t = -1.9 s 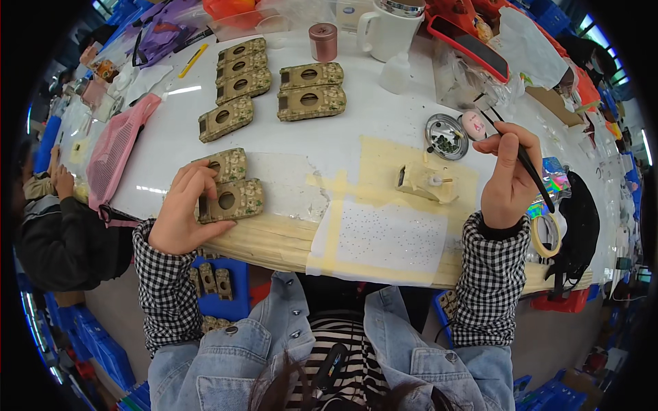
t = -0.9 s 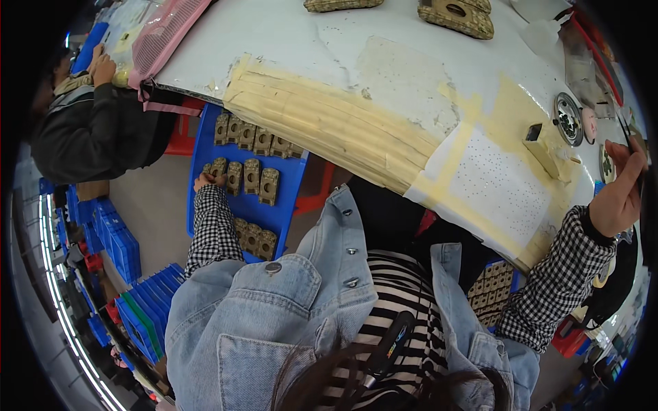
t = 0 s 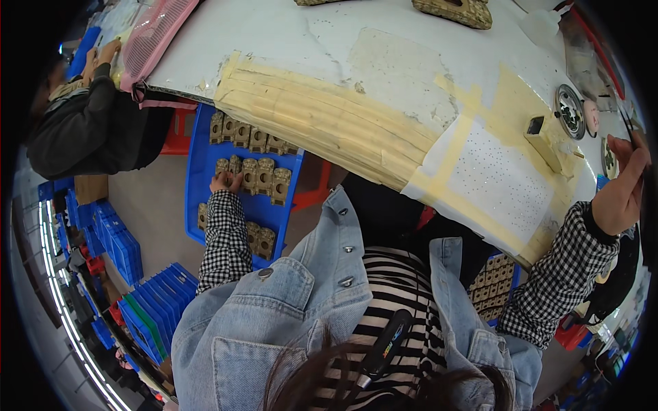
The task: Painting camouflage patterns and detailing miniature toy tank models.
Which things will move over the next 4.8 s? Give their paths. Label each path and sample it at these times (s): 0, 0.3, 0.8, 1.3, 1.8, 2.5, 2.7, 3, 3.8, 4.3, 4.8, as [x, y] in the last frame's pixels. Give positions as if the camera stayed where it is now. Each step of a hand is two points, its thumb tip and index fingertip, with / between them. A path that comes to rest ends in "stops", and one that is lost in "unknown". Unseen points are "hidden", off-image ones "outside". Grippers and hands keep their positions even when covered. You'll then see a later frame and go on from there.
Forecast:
camouflage toy tank hull: [321, 2] [321, 2] [321, 2] [321, 2] [321, 2] [551, 14] [537, 68] [523, 66] [518, 75] [534, 98] [539, 104]
black tweezers: [636, 162] [638, 163] [640, 171] [638, 175] [637, 181] [633, 189] [635, 195] [613, 179] [581, 183] [631, 183] [615, 171]
glue applicator needle with tan handle: [576, 154] [576, 154] [576, 154] [576, 154] [576, 154] [576, 154] [576, 154] [576, 154] [574, 154] [616, 131] [596, 121]
left hand: [241, 175]/[229, 175] [235, 169]/[223, 172] [225, 184]/[227, 198] [229, 185]/[233, 195] [316, 9]/outside unknown

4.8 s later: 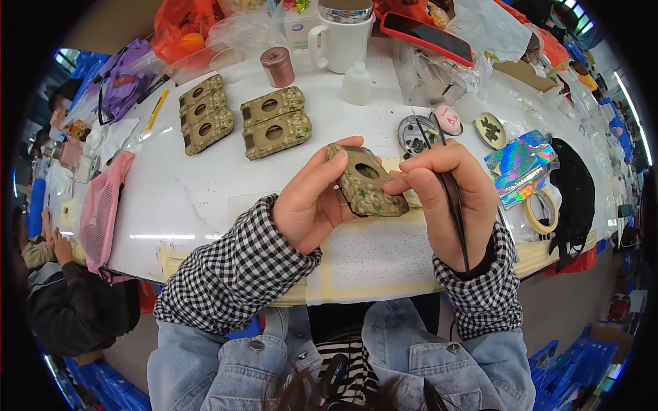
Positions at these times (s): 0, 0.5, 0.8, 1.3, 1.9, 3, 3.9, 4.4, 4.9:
camouflage toy tank hull: [367, 181] [368, 181] [367, 180] [359, 167] [359, 165] hidden [362, 169] stops
black tweezers: [449, 192] [448, 194] [459, 188] [451, 207] [444, 265] [429, 235] stops
glue applicator needle with tan handle: [397, 178] [397, 177] [407, 171] [423, 182] [426, 189] stops
left hand: [338, 149]/[361, 144] [338, 148]/[362, 145] [336, 148]/[364, 143] [322, 142]/[351, 133] [318, 139]/[352, 132] unknown
right hand: [408, 173]/[410, 170] [404, 176]/[409, 172] [424, 166]/[422, 165] [430, 183]/[437, 179] [419, 285]/[419, 258] [403, 246]/[405, 241] stops

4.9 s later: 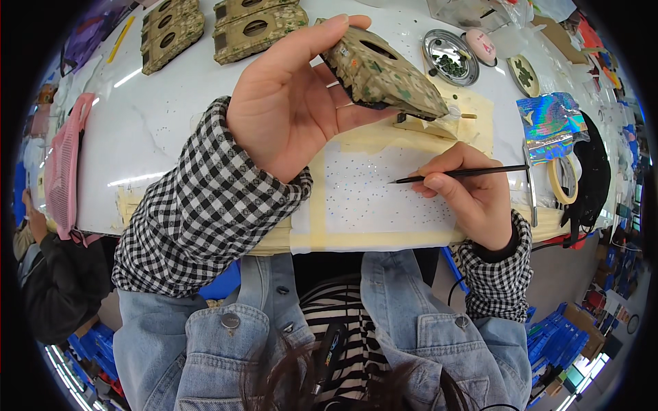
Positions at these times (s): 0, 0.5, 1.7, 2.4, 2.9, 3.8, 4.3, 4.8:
black tweezers: [461, 173] [460, 170] [543, 133] stops
left hand: [324, 22]/[370, 25] [322, 25]/[368, 27] [342, 44]/[355, 35] stops
right hand: [429, 179]/[428, 178] [429, 176]/[427, 175] [511, 109]/[487, 94] [509, 111]/[488, 97] [507, 112]/[488, 97] stops

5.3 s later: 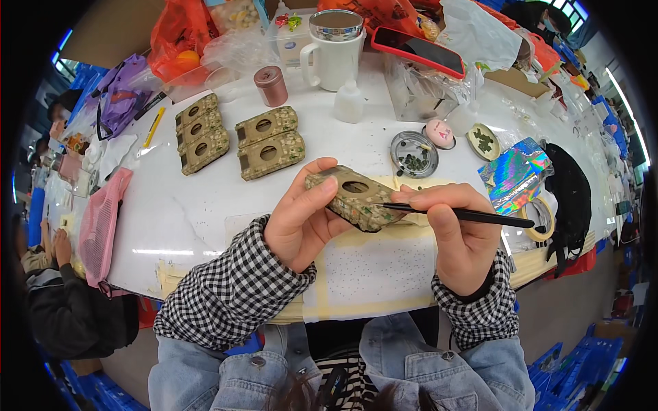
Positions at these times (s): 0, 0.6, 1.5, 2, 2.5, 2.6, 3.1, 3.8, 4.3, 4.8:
camouflage toy tank hull: [357, 197] [357, 198] [357, 198] [357, 199] [357, 199] [357, 198] [352, 195] [343, 191] stops
black tweezers: [456, 213] [458, 214] [458, 214] [457, 214] [457, 214] [458, 214] [509, 229] [483, 219] [444, 269] [442, 270]
right hand: [427, 210]/[416, 200] [425, 213]/[416, 199] [427, 212]/[416, 202] [426, 214]/[415, 204] [426, 213]/[415, 203] [428, 213]/[416, 201] [497, 222]/[489, 209] [458, 209]/[461, 207] [404, 256]/[431, 258] [404, 257]/[426, 261]

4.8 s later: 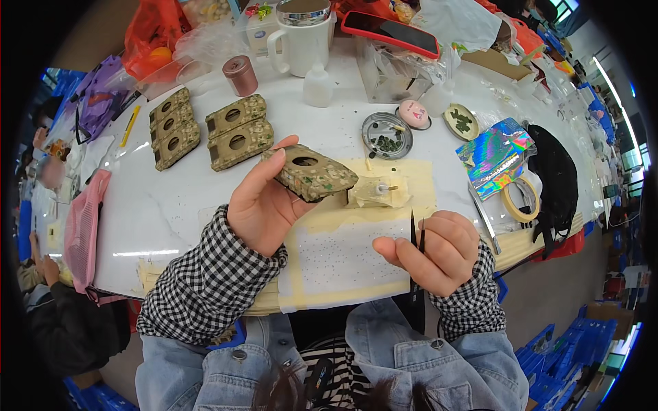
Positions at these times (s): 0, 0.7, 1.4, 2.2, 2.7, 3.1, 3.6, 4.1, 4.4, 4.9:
camouflage toy tank hull: [311, 172] [312, 172] [321, 180] [329, 190] [335, 196] [328, 191] [314, 178] [312, 176] [312, 177] hidden
black tweezers: [417, 252] [449, 213] [477, 226] [430, 212] [430, 212] [468, 205] [447, 218] [450, 239] stops
glue applicator needle with tan handle: [392, 188] [392, 188] [434, 188] [372, 187] [372, 187] [422, 172] [381, 178] stops
left hand: [273, 153]/[305, 139] [273, 152]/[304, 139] [285, 158]/[317, 144] unknown
right hand: [378, 240]/[400, 243] [416, 195]/[423, 185] [438, 188]/[445, 174] [383, 181]/[382, 176] [383, 180]/[382, 178] [432, 164]/[428, 163] [424, 199]/[433, 165] [427, 243]/[423, 238] [424, 237]/[424, 240] [423, 239]/[419, 240]

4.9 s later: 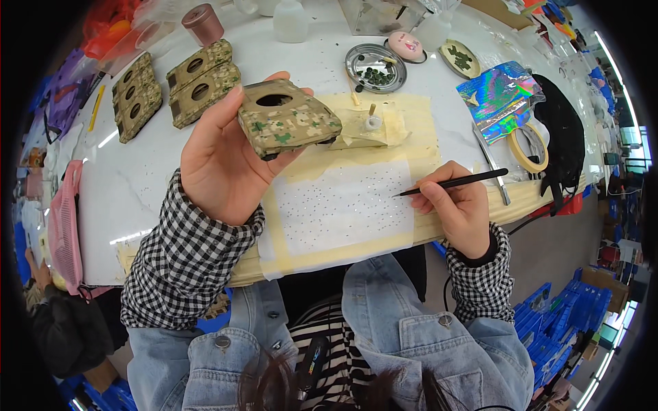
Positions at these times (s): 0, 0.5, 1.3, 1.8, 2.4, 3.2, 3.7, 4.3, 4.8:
black tweezers: [452, 182] [453, 181] [456, 178] [488, 113] [431, 101] [428, 106] stops
right hand: [425, 185]/[421, 187] [426, 185]/[422, 187] [433, 179]/[428, 183] [463, 104]/[446, 109] [373, 103]/[363, 106] [369, 111]/[363, 109] [365, 111]/[363, 108] unknown

